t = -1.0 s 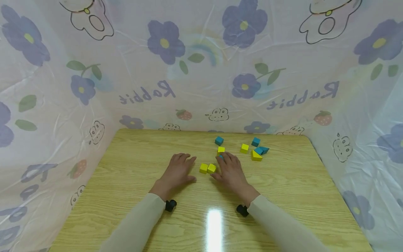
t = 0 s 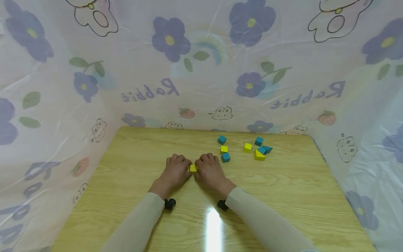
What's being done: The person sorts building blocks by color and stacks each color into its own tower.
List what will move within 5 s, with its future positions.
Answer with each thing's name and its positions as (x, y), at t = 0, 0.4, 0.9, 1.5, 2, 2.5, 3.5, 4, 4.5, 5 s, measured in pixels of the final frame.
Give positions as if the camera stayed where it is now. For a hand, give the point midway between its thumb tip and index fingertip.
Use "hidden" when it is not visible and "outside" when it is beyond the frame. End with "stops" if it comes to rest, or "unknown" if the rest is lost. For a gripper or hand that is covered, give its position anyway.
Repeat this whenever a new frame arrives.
yellow cube: (216, 167) (216, 167) (216, 167) (216, 167) (216, 167) (215, 167) (213, 167) (202, 170) (198, 170) (197, 170)
right hand: (198, 170) (195, 171) (195, 171) (196, 171) (196, 172) (203, 165) (217, 169) (208, 170) (204, 170) (203, 170)

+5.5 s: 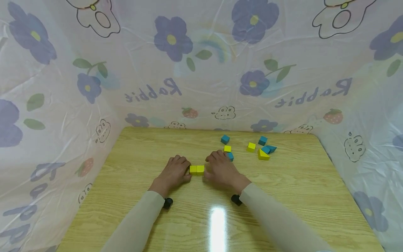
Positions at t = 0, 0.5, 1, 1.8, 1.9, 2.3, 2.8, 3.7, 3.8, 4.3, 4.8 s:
yellow cube: (227, 149) (227, 149) (227, 148) (227, 149) (227, 149) (227, 149) (223, 147) (204, 159) (201, 161) (192, 165) (192, 166)
right hand: (209, 166) (235, 145) (231, 149) (232, 150) (232, 150) (231, 150) (229, 150) (209, 160) (206, 162) (197, 167) (198, 168)

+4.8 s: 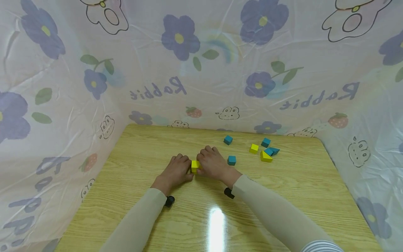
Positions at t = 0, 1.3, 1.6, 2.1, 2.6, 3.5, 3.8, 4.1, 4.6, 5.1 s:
yellow cube: (254, 148) (254, 148) (254, 148) (254, 148) (254, 148) (250, 146) (246, 146) (242, 147) (231, 149) (218, 155)
right hand: (201, 167) (205, 160) (229, 147) (257, 146) (261, 150) (255, 148) (253, 148) (249, 147) (237, 151) (224, 157)

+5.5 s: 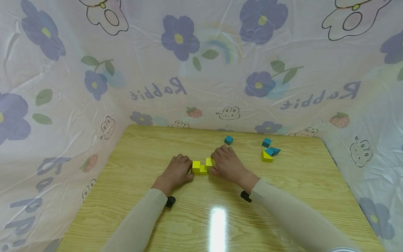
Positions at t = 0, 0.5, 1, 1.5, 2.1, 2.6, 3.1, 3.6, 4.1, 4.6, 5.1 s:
yellow triangular block: (266, 157) (266, 157) (266, 157) (266, 157) (266, 157) (266, 156) (265, 155) (263, 154) (259, 157) (256, 159) (255, 158)
right hand: (215, 164) (210, 166) (209, 166) (209, 166) (216, 161) (258, 157) (271, 162) (270, 161) (266, 162) (266, 162) (261, 164)

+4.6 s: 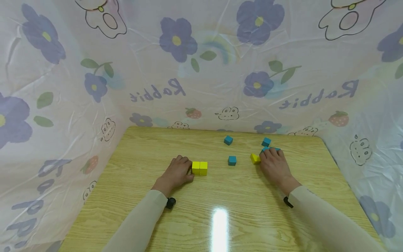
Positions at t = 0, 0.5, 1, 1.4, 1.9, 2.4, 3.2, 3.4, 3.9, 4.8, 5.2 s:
yellow triangular block: (256, 159) (254, 158) (251, 159) (248, 160) (248, 160) (244, 154) (218, 155) (210, 157) (198, 162) stops
right hand: (266, 162) (261, 163) (256, 162) (255, 159) (255, 163) (251, 157) (226, 158) (218, 159) (205, 163) stops

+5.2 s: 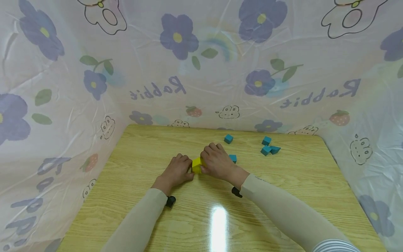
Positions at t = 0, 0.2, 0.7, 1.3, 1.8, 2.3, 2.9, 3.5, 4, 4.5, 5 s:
blue cube: (233, 159) (233, 159) (233, 159) (233, 159) (233, 159) (235, 160) (238, 164) (232, 180) (227, 184) stops
left hand: (192, 173) (192, 173) (193, 173) (194, 166) (231, 159) (232, 159) (237, 165) (231, 180) (224, 185) stops
right hand: (205, 163) (205, 163) (205, 163) (229, 158) (243, 158) (239, 159) (242, 165) (237, 182) (233, 185) stops

